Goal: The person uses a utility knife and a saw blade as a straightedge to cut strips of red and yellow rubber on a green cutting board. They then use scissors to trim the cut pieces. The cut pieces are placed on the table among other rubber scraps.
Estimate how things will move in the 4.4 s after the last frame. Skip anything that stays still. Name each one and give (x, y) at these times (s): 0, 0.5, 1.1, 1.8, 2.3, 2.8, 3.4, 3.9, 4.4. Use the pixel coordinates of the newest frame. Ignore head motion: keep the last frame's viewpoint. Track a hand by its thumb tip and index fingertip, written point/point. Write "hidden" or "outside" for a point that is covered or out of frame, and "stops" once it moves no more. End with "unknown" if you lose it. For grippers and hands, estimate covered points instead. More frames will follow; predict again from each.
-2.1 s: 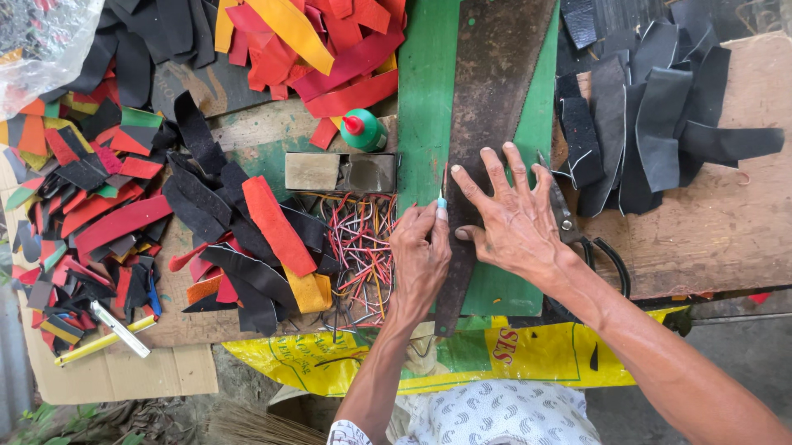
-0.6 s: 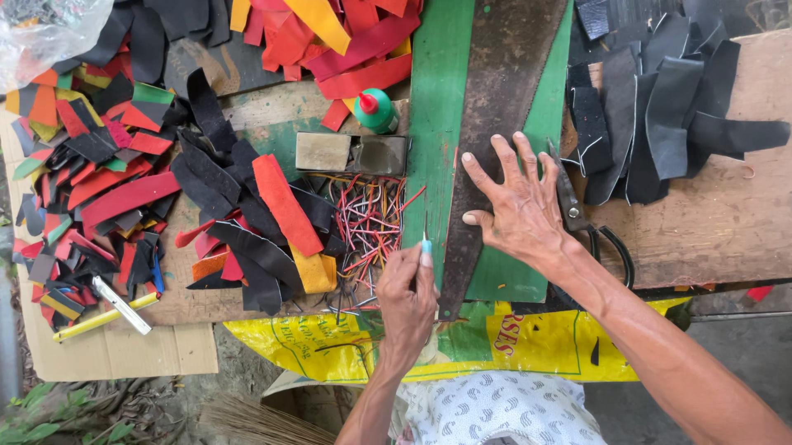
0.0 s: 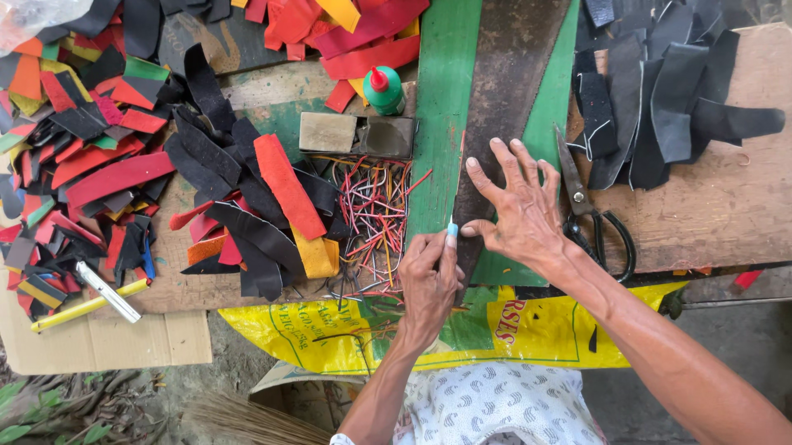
blue utility knife: (452, 231) (452, 226) (452, 227) (451, 237) (445, 279) (454, 233) (454, 224) (454, 223) (455, 230)
left hand: (454, 242)/(457, 231) (452, 235)/(456, 225) (452, 233)/(454, 225) (453, 245)/(455, 235) (445, 299)/(445, 282) (453, 243)/(453, 229) (454, 232)/(454, 220) (455, 230)/(455, 220) (455, 239)/(457, 230)

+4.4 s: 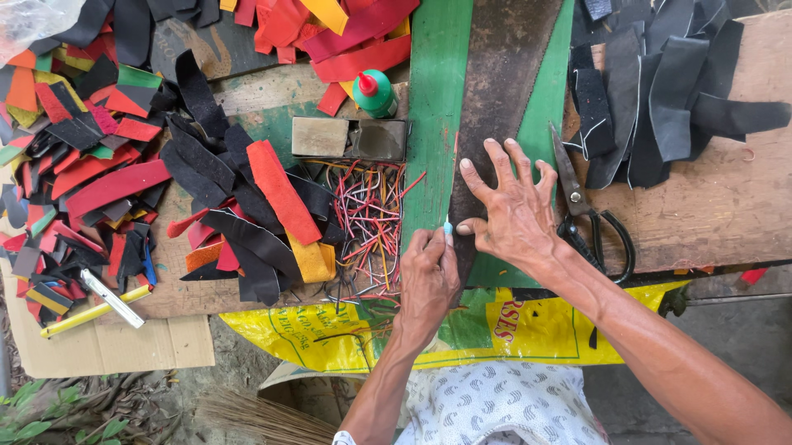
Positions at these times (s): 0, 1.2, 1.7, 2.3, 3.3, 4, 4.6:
blue utility knife: (448, 230) (338, 291) (378, 279) (418, 273) hidden (392, 283) (392, 283)
rusty saw blade: (499, 95) (463, 125) (484, 104) stops
black-handled scissors: (577, 200) (577, 200) (577, 200) (577, 200) (583, 260) (489, 308) (491, 305)
orange-red rubber strip: hidden (472, 193) (512, 248) (514, 221) (435, 215) stops
left hand: (448, 239)/(450, 231) (362, 285)/(346, 258) (395, 266)/(378, 240) (456, 270)/(449, 248) (453, 252)/(442, 210) (462, 254)/(445, 202) (462, 253)/(444, 204)
right hand: (465, 231)/(467, 166) (477, 196)/(503, 141) (519, 228)/(518, 194) (537, 258)/(551, 242) (577, 338)/(568, 297) (471, 343)/(488, 340) (482, 338)/(494, 342)

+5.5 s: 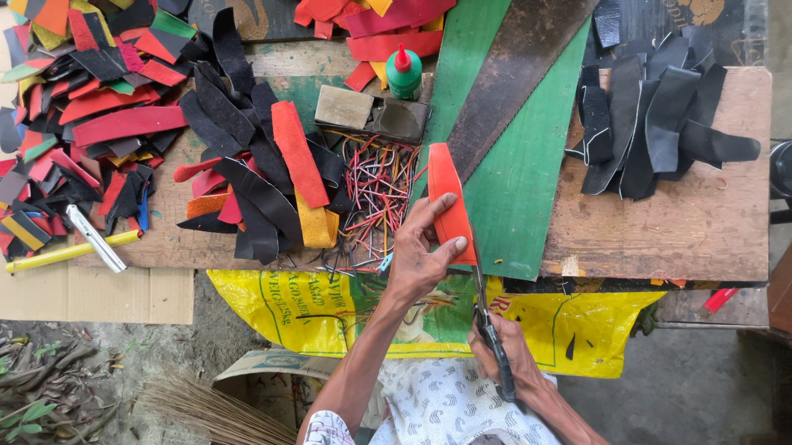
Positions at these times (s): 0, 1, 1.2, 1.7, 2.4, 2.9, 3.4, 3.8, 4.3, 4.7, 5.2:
black-handled scissors: (483, 303) (481, 302) (483, 303) (485, 303) (542, 237) (521, 285) (496, 320) (493, 319) (494, 319) (521, 298) (511, 314)
orange-red rubber strip: (450, 204) (459, 231) (460, 231) (461, 234) (472, 285) (460, 260) (468, 258) (468, 258) (470, 259) (468, 267) (484, 280)
left hand: (464, 241)/(453, 197) (468, 255)/(459, 217) (469, 256)/(460, 218) (466, 253)/(461, 222) (479, 291)/(481, 263) (463, 261)/(458, 230) (471, 260)/(464, 228) (471, 260)/(464, 229) (470, 261)/(467, 231) (470, 264)/(468, 233) (487, 277)/(484, 243)
right hand: (472, 338)/(481, 343) (472, 336)/(474, 335) (470, 332)/(478, 339) (468, 328)/(476, 338) (497, 263)/(496, 265) (493, 328)/(492, 318) (473, 346)/(480, 344) (477, 342)/(479, 342) (469, 337)/(474, 348) (493, 330)/(499, 336) (481, 327)/(478, 325)

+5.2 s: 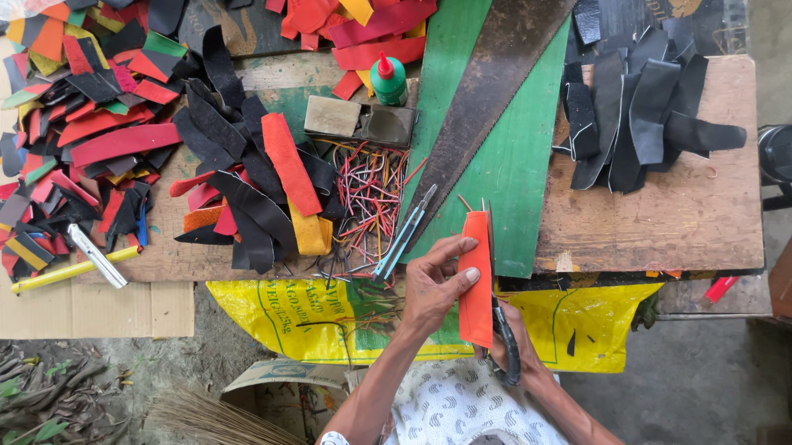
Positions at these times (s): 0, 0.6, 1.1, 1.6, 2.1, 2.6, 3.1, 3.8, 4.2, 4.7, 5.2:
blue utility knife: (405, 234) (405, 234) (405, 234) (405, 234) (405, 234) (405, 234) (405, 234) (405, 234) (405, 234) (405, 234) (419, 223)
black-handled scissors: (497, 309) (567, 261) (566, 228) stops
orange-red rubber strip: (475, 278) (432, 265) (425, 258) (409, 247) (464, 252) (489, 234) (264, 152) (284, 204) stops
red rubber strip: (290, 166) (290, 166) (290, 166) (290, 166) (290, 166) (290, 166) (290, 166) (275, 188) (287, 184) (320, 211) (504, 211)
left hand: (476, 275)/(472, 241) (433, 259)/(428, 235) (423, 253)/(421, 233) (403, 245)/(400, 226) (445, 250)/(432, 257) (462, 271)/(469, 221) (296, 155)/(258, 127) (258, 185)/(236, 165) (274, 177)/(231, 145) (303, 192)/(269, 144) (419, 234)/(404, 198)
right hand: (475, 325)/(473, 323) (546, 285)/(579, 284) (564, 281)/(579, 255) (470, 255)/(495, 204) (480, 285)/(475, 269) (550, 242)/(533, 221) (500, 273)/(492, 257) (487, 280)/(480, 262) (480, 283)/(473, 269) (486, 283)/(491, 252) (505, 254)/(517, 222)

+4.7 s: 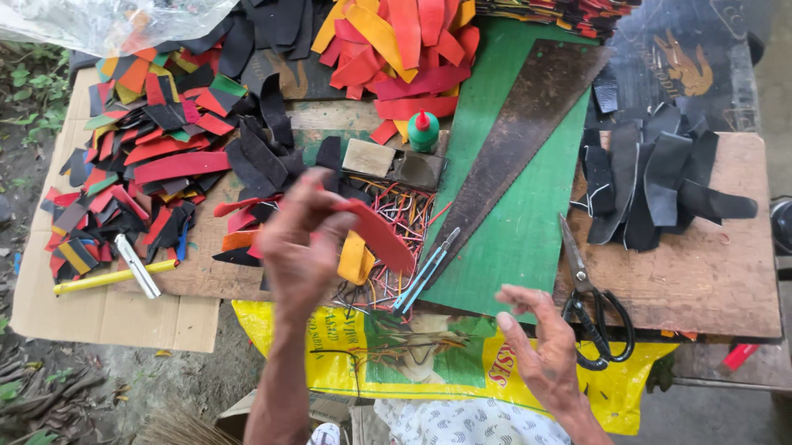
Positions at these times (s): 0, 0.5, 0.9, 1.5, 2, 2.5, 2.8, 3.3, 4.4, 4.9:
blue utility knife: (426, 272) (439, 258) (409, 255) (394, 244) (373, 238) (370, 232) (368, 236) (380, 272) (427, 334) (427, 334)
rusty saw blade: (520, 133) (520, 133) (520, 133) (521, 136) (514, 136) (516, 131) (514, 130) (514, 140) (516, 172) (515, 171)
red rubber strip: (375, 232) (533, 248) stops
left hand: (345, 218)/(324, 174) (441, 269)/(430, 234) (423, 268)/(406, 252) (418, 248)/(411, 249) (397, 238)/(401, 236) (397, 234)/(403, 234) (392, 236)/(399, 236) (406, 273)/(410, 271) (452, 328)/(450, 326) (453, 327)/(453, 329)
right hand: (503, 323)/(509, 294) (522, 298)/(536, 269) (502, 295)/(507, 264) (437, 320)/(433, 288) (503, 302)/(512, 267) (435, 272)/(432, 242) (458, 309)/(453, 280) (487, 299)/(498, 260) (482, 243)/(487, 209) (484, 240)/(487, 207)

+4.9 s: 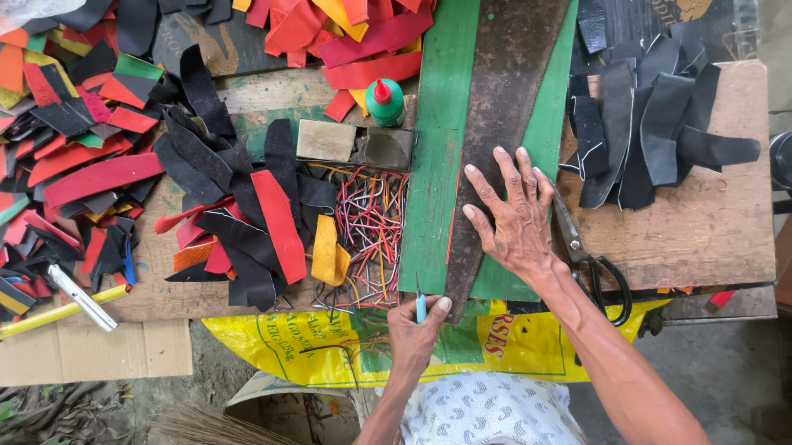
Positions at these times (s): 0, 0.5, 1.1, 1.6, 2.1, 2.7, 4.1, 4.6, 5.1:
blue utility knife: (421, 308) (420, 308) (419, 307) (417, 308) (384, 294) (424, 272) (449, 235) stops
left hand: (446, 301)/(446, 301) (446, 302)/(447, 302) (446, 301)/(447, 304) (445, 302)/(446, 306) (395, 301)/(397, 287) (437, 269)/(442, 259) (451, 241)/(454, 232) (451, 241)/(453, 234) (452, 248)/(455, 239)
right hand: (470, 208)/(469, 171) (465, 230)/(469, 172) (463, 239)/(470, 171) (461, 239)/(466, 172) (463, 237)/(462, 197) (461, 252)/(462, 200) (466, 245)/(463, 201) stops

